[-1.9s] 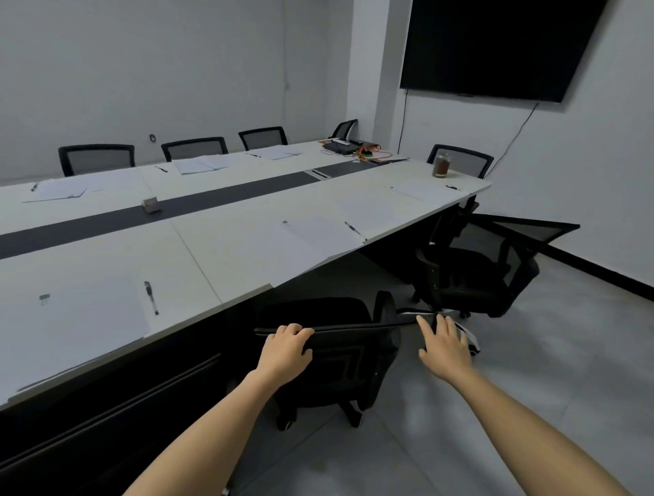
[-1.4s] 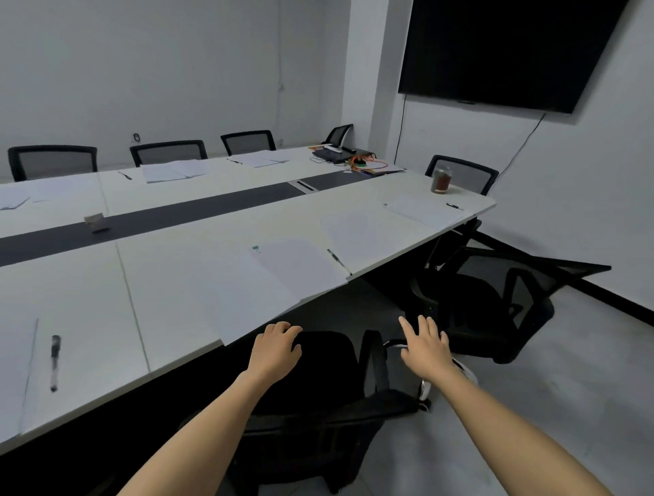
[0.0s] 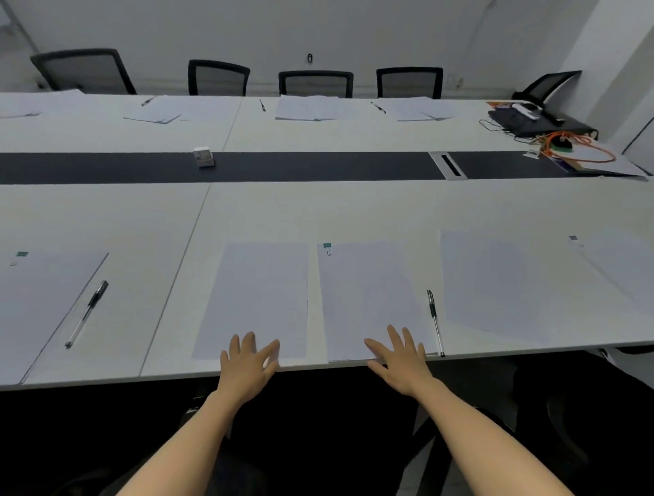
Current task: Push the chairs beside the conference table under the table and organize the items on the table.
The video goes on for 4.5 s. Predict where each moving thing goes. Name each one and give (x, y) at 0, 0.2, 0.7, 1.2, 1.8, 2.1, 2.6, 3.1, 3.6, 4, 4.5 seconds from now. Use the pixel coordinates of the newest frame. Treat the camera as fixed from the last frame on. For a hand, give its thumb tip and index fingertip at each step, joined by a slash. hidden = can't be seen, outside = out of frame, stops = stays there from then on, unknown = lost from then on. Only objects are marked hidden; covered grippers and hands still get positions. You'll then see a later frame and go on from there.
black mesh office chair: (301, 455) (301, 455) (301, 455) (301, 455) (301, 455) (301, 455) (301, 455) (306, 469) (318, 480) (356, 469) (377, 441)
black-capped pen: (434, 319) (434, 319) (434, 315) (427, 298) stops
left hand: (274, 356)/(277, 340) (276, 356)/(278, 338) (279, 357)/(282, 337) (279, 357)/(280, 337) (287, 362)/(285, 335) (290, 386)/(286, 353) outside outside outside outside/(319, 461) (365, 449)/(356, 414)
right hand: (369, 359)/(366, 336) (368, 359)/(365, 336) (409, 332)/(414, 317) (420, 312)/(426, 315) (418, 374)/(424, 352) (404, 412)/(408, 379) outside outside outside outside/(456, 476) (488, 433)/(465, 396)

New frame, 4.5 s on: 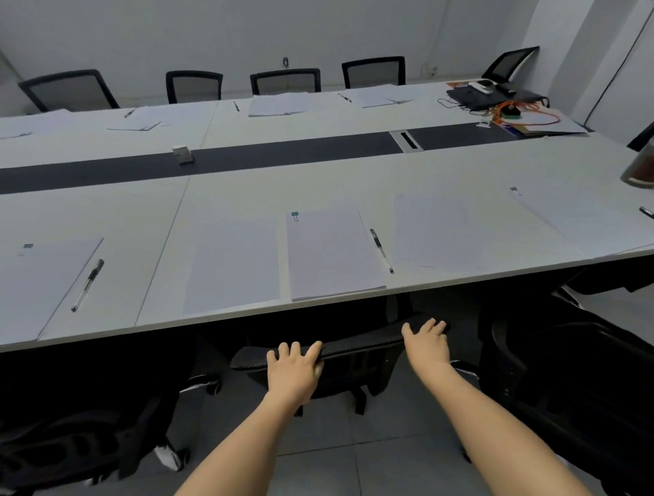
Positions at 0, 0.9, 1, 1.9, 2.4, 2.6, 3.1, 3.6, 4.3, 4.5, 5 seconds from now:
black mesh office chair: (337, 360) (317, 351) stops
black mesh office chair: (572, 389) (572, 389) (572, 389) (581, 401) (582, 400) (582, 402) (553, 392) (533, 386) (521, 353) (518, 344) (526, 332)
left hand: (320, 358)/(316, 336) (483, 328)/(477, 297) (530, 338)/(528, 300) (610, 348)/(615, 349) outside/(652, 378) outside outside (633, 405)/(613, 391) (576, 332)/(566, 323) (560, 313)/(553, 305) (568, 300)/(559, 294)
right hand: (423, 339)/(407, 316) (593, 397)/(578, 345) (636, 425)/(618, 368) outside outside outside outside outside outside outside outside

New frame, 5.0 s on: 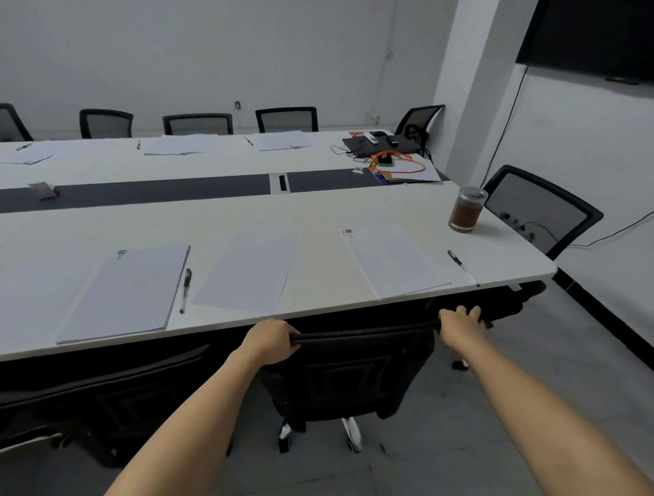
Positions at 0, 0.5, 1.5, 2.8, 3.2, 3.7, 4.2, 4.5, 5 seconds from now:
black mesh office chair: (347, 370) (360, 361) (415, 332) (415, 332) (415, 332) (415, 332) (415, 332) hidden hidden
blank white paper sheet: (248, 272) (248, 272) (255, 261) (311, 248) (311, 248) (311, 248) (311, 248) hidden hidden
black-capped pen: (461, 266) (461, 266) (461, 266) (459, 261) (447, 260) (425, 254) (419, 252) (419, 252) hidden
left hand: (297, 340)/(303, 334) (316, 312)/(308, 318) (279, 288)/(276, 279) (364, 283)/(366, 265) (366, 287)/(373, 276) (366, 286)/(371, 276) (455, 254)/(459, 243) (546, 248)/(548, 234) (600, 229)/(602, 217)
right hand: (453, 327)/(444, 325) (427, 319)/(431, 304) (385, 283)/(385, 262) (459, 269)/(462, 265) (448, 270)/(448, 273) (431, 263)/(431, 259) (550, 281)/(550, 277) outside outside

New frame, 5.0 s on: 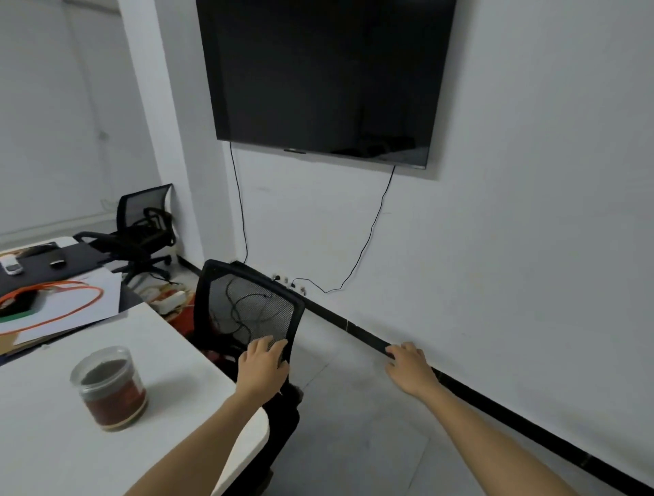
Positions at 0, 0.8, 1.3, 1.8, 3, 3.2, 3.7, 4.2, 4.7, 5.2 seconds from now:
left hand: (284, 357)/(284, 333) (302, 246)/(299, 237) (253, 232)/(245, 227) (219, 204)/(211, 198) (138, 190)/(127, 187) (115, 191)/(103, 188) (49, 202)/(33, 201) outside outside outside
right hand: (388, 360)/(386, 348) (351, 242)/(348, 238) (289, 217)/(286, 213) (256, 183)/(254, 179) (161, 176)/(156, 174) (138, 179)/(132, 178) (62, 184)/(51, 184) outside outside outside

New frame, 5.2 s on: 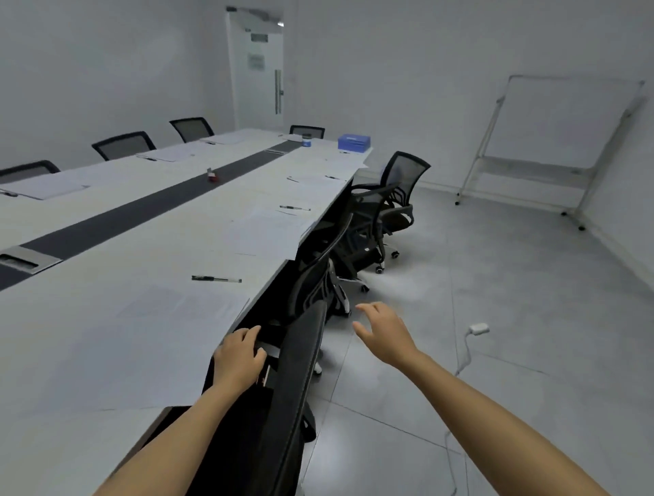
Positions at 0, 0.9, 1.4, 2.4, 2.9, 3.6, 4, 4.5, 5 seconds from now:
black mesh office chair: (276, 419) (276, 419) (276, 419) (276, 419) (276, 419) (276, 419) (276, 419) (262, 444) (271, 435)
blank white paper sheet: (118, 373) (118, 373) (128, 372) (73, 432) (54, 430) stops
printed document with yellow clip: (174, 322) (174, 322) (185, 313) stops
left hand: (260, 344)/(256, 322) (222, 328)/(208, 317) (207, 352)/(182, 346) (161, 405)/(145, 393) (152, 406)/(137, 395) (143, 406)/(134, 393) (155, 402)/(151, 387) (268, 397)/(279, 416) (235, 412)/(245, 442)
right hand: (354, 319)/(357, 301) (275, 276)/(274, 269) (230, 306)/(220, 305) (218, 348)/(200, 336) (221, 284)/(223, 278) (230, 289)/(229, 290) (249, 309)/(245, 303) (283, 327)/(283, 332) (282, 329)/(304, 323)

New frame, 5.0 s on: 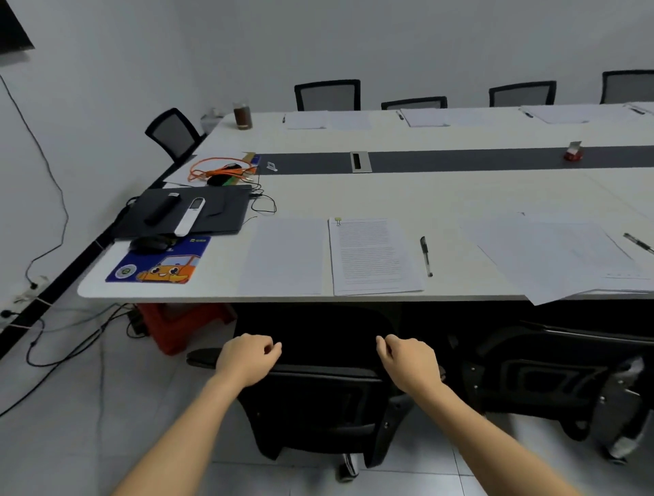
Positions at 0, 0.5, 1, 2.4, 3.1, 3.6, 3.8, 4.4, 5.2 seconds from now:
black mesh office chair: (322, 394) (325, 364) (324, 365) (410, 341) (410, 341) (410, 341) (410, 341) hidden hidden
black mesh office chair: (557, 368) (557, 368) (557, 368) (562, 367) (558, 354) (566, 354) (576, 349) stops
blank white paper sheet: (526, 256) (526, 256) (526, 256) (526, 256) (526, 256) (526, 256) (526, 256) (527, 255) (487, 259)
clipped stack of printed forms: (593, 254) (593, 254) (593, 254) (593, 254) (593, 254) (593, 254) (593, 254) (589, 253) (578, 252)
left hand: (281, 337)/(265, 359) (294, 307)/(279, 325) (298, 314)/(284, 328) (574, 331)/(570, 305) (575, 316)/(564, 316) (551, 321)/(547, 312) (594, 304)/(552, 294) (555, 270)/(542, 256) (526, 272)/(501, 257)
right hand: (380, 337)/(397, 356) (391, 303)/(403, 325) (405, 311)/(412, 336) outside outside outside/(653, 311) outside/(649, 297) (618, 265)/(604, 254) (590, 273)/(592, 265)

